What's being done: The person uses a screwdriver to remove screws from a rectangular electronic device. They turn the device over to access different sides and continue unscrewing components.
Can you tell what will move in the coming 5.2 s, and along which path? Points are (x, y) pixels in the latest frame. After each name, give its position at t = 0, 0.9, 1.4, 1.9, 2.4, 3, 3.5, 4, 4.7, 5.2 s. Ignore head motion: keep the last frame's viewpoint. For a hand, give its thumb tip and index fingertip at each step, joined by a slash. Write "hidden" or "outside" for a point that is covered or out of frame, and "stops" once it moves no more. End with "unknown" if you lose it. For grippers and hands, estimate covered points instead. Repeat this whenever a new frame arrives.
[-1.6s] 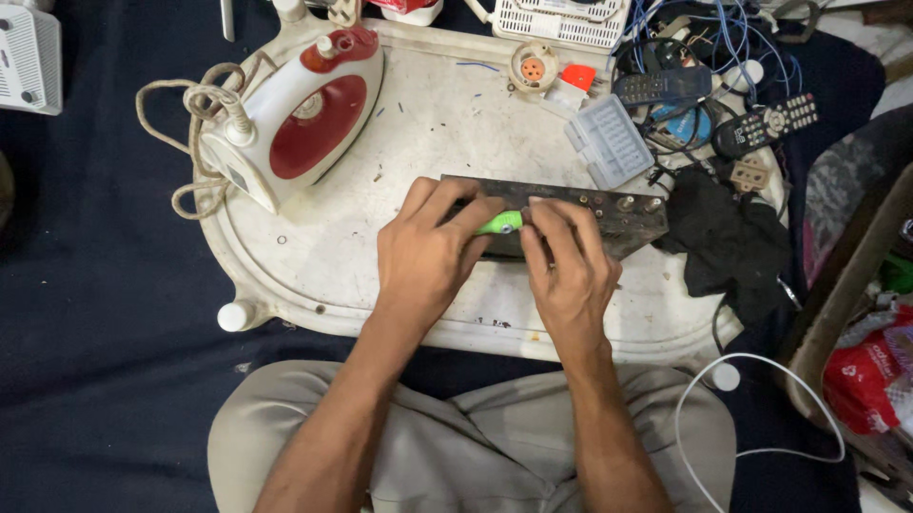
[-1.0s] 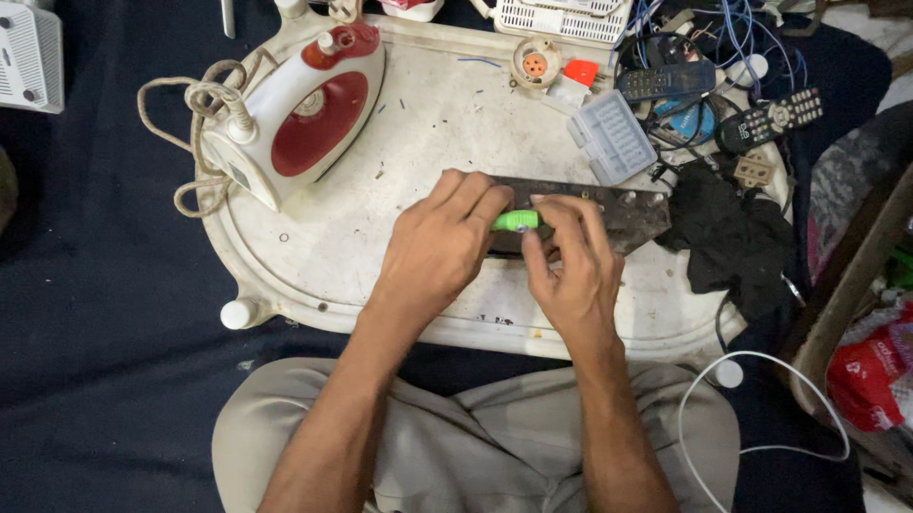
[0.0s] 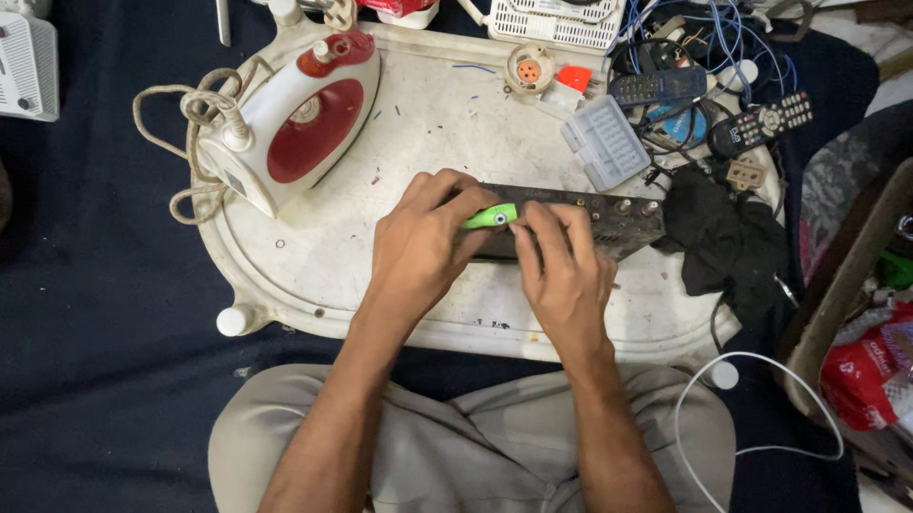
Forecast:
green-handled screwdriver: (488, 217) (502, 218) (496, 215) (499, 221) (494, 222) (498, 222) (479, 238) (435, 212) (481, 217) (484, 214)
left hand: (488, 235)/(495, 205) (495, 232)/(498, 207) (500, 229)/(495, 200) (498, 235)/(494, 206) (498, 244)/(505, 209) (492, 237)/(502, 210) (465, 259)/(476, 229) (464, 225)/(446, 192) (476, 234)/(483, 203) (480, 231)/(480, 204)
right hand: (518, 229)/(527, 208) (520, 233)/(532, 200) (518, 231)/(530, 213) (517, 236)/(531, 222) (511, 240)/(525, 238) (555, 228)/(541, 194) (538, 219)/(543, 188) (515, 226)/(527, 205) (522, 226)/(527, 213) (523, 223)/(532, 211)

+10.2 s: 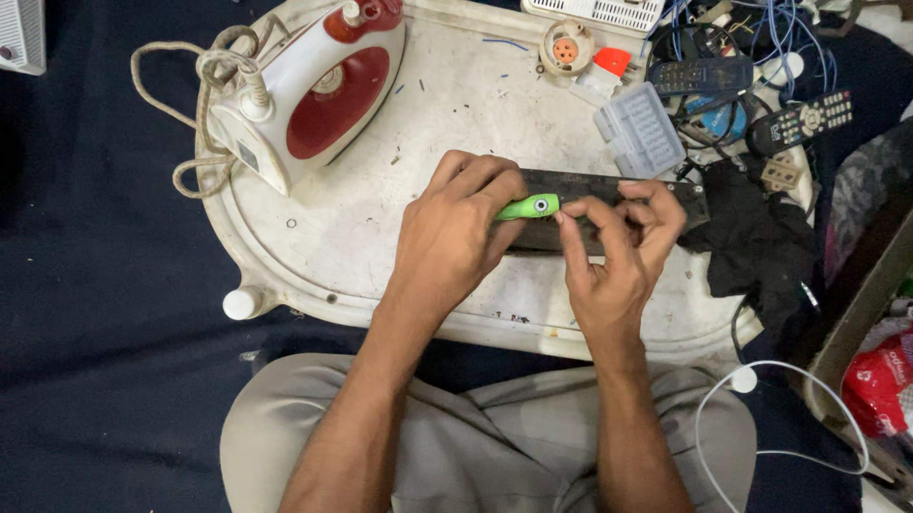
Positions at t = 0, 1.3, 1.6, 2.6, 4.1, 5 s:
green-handled screwdriver: (526, 208) (524, 203) (524, 207) (525, 206) (500, 201) (526, 213)
right hand: (558, 220)/(573, 208) (542, 229)/(579, 219) (553, 223)/(573, 220) (563, 220)/(576, 204) (558, 226)/(567, 222) (563, 229)/(606, 186)

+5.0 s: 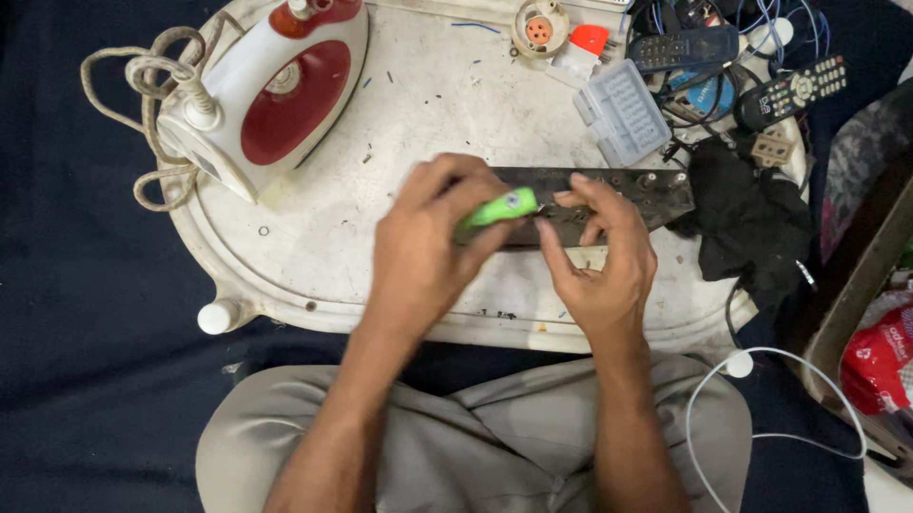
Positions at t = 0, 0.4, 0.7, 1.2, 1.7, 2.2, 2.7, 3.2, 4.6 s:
green-handled screwdriver: (498, 209) (543, 234) (547, 235) (547, 239) (544, 249) (527, 238) (544, 258) (529, 260) (492, 234)
black rectangular electronic device: (562, 207) (555, 203) stops
left hand: (509, 227)/(504, 195) (518, 233)/(536, 196) (517, 233)/(530, 196) (518, 216)/(520, 186) (523, 215)/(515, 201) (510, 226)/(522, 189) (516, 230)/(523, 211) (527, 232)/(519, 214) (494, 249)/(481, 217)
right hand: (542, 223)/(582, 176) (550, 227)/(582, 162) (547, 233)/(574, 159) (540, 234)/(561, 171) (537, 222)/(559, 172) (541, 234)/(559, 178) (528, 221)/(557, 178) (529, 218)/(553, 177) (531, 213)/(552, 184)

